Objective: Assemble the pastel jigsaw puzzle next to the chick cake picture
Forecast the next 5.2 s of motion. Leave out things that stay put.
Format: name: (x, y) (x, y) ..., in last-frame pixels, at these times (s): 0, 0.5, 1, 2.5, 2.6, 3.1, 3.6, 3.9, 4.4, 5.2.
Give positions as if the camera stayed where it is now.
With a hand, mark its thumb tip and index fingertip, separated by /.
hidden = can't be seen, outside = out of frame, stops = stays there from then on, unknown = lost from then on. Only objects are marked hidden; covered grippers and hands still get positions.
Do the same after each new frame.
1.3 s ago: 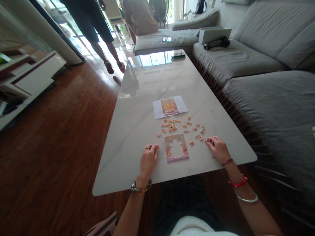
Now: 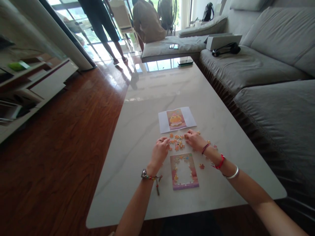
pink jigsaw piece: (170, 148) (170, 148) (170, 148) (168, 143) (167, 143) (175, 159) (181, 161) (181, 162) (178, 161) (182, 157)
left hand: (170, 143)/(173, 140) (165, 151)/(168, 143) (163, 155)/(164, 148) (168, 142)/(168, 142) (168, 143)/(168, 143) (177, 159)/(175, 158) (182, 162)/(181, 162) (182, 163)/(181, 163) (175, 163)/(179, 160) (177, 165)/(183, 159)
right hand: (187, 141)/(184, 139) (198, 138)/(195, 136) (205, 142)/(202, 141) (215, 147)/(215, 148) (215, 146)/(215, 147) (213, 147)/(213, 146) (214, 147)/(212, 145) (202, 154)/(199, 149) (191, 157)/(189, 157) (184, 158)/(182, 161)

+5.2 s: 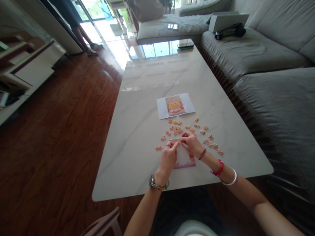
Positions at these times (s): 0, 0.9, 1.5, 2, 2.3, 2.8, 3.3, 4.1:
pink jigsaw piece: (180, 141) (181, 143) (181, 143) (178, 143) (180, 151) (192, 151) (190, 155) (186, 155)
left hand: (175, 148)/(181, 142) (176, 151)/(179, 143) (178, 151)/(182, 144) (176, 146)/(176, 140) (181, 152)/(181, 147) (181, 156)/(181, 153) (190, 158)/(190, 159) (184, 161)/(184, 161)
right hand: (182, 142)/(180, 145) (186, 151)/(181, 143) (185, 150)/(180, 145) (185, 149)/(179, 146) (182, 151)/(179, 145) (195, 153)/(193, 147) (193, 158)/(193, 155) (189, 156)/(187, 155)

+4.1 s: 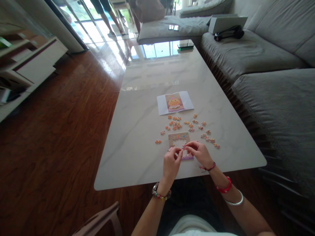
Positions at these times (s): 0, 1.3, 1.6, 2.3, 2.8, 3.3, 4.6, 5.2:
pink jigsaw piece: (184, 147) (178, 140) stops
pastel pink jigsaw piece: (191, 130) (191, 130) (191, 130) (191, 130) (191, 130) (191, 130) (176, 139) (175, 140)
left hand: (182, 152)/(182, 153) (179, 151)/(179, 141) (179, 150)/(179, 141) (178, 149)/(179, 141) (163, 144)/(166, 141) (158, 143)/(157, 143) (173, 147)/(174, 142) (173, 148)/(173, 141)
right hand: (186, 147)/(185, 147) (180, 141)/(178, 141) (181, 143)/(178, 141) (183, 145)/(178, 140) (211, 140)/(206, 135) (197, 131)/(194, 127) (177, 140)/(178, 142) (178, 143)/(177, 144)

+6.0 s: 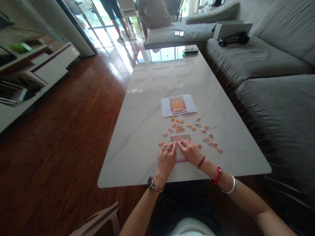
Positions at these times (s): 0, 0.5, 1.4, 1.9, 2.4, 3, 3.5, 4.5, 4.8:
pink and orange jigsaw piece: (171, 130) (171, 130) (171, 130) (171, 130) (171, 130) (171, 130) (186, 138) (202, 133) (213, 130)
left hand: (175, 151)/(177, 143) (175, 150)/(177, 143) (162, 144)/(165, 141) (160, 145)/(159, 141) (160, 145)/(159, 145) stops
right hand: (180, 148)/(178, 144) (180, 148)/(179, 147) (221, 146)/(216, 143) (214, 145)/(213, 140) (209, 144)/(209, 142) (173, 130)/(169, 128) (185, 137)/(184, 138) (202, 134)/(201, 136) (213, 130)/(213, 131)

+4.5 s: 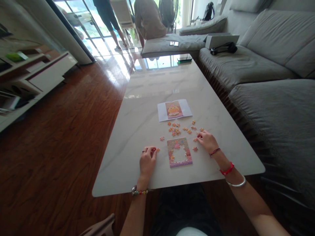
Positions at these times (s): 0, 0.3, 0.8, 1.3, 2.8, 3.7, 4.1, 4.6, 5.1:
pink and orange jigsaw piece: (197, 136) (208, 132) (207, 126) (178, 126) (173, 112) (171, 124) (170, 143) stops
left hand: (156, 151)/(156, 150) (157, 151)/(156, 150) (153, 145)/(153, 145) (159, 138)/(159, 137) (171, 113)/(171, 112) (170, 126)/(170, 124) (171, 146)/(171, 144) stops
right hand: (197, 137)/(197, 138) (208, 133)/(208, 134) (206, 126)/(206, 126) (179, 128)/(177, 127) (178, 111)/(178, 111) (181, 122)/(181, 123) (183, 136)/(181, 137) (175, 135)/(173, 135) (177, 138)/(176, 139)

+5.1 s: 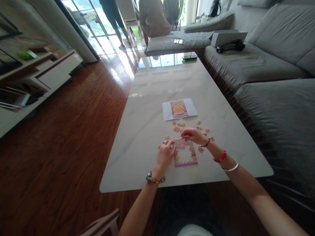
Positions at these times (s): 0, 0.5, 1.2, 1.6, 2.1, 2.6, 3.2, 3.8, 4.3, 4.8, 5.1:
pink and orange jigsaw piece: (174, 142) (176, 116) (179, 128) (188, 132) (197, 138) (198, 141) stops
pink and yellow jigsaw piece: (182, 136) (184, 110) (185, 126) (191, 142) (199, 137) (201, 140) stops
left hand: (175, 147)/(176, 144) (175, 118)/(176, 117) (178, 131)/(179, 131) (179, 152)/(180, 149) (162, 147)/(161, 145) (161, 147)/(161, 145) (160, 149)/(161, 147) (161, 148)/(161, 148) (192, 141)/(192, 136) (168, 138)/(167, 137) (167, 142)/(166, 141)
right hand: (183, 138)/(181, 138) (185, 111)/(185, 105) (186, 128)/(186, 124) (192, 145)/(189, 141) (200, 140)/(193, 136) (203, 137)/(200, 135) (200, 141)/(201, 142) (201, 137)/(199, 137) (199, 141)/(198, 140) (193, 136)/(192, 136) (174, 141)/(171, 140)

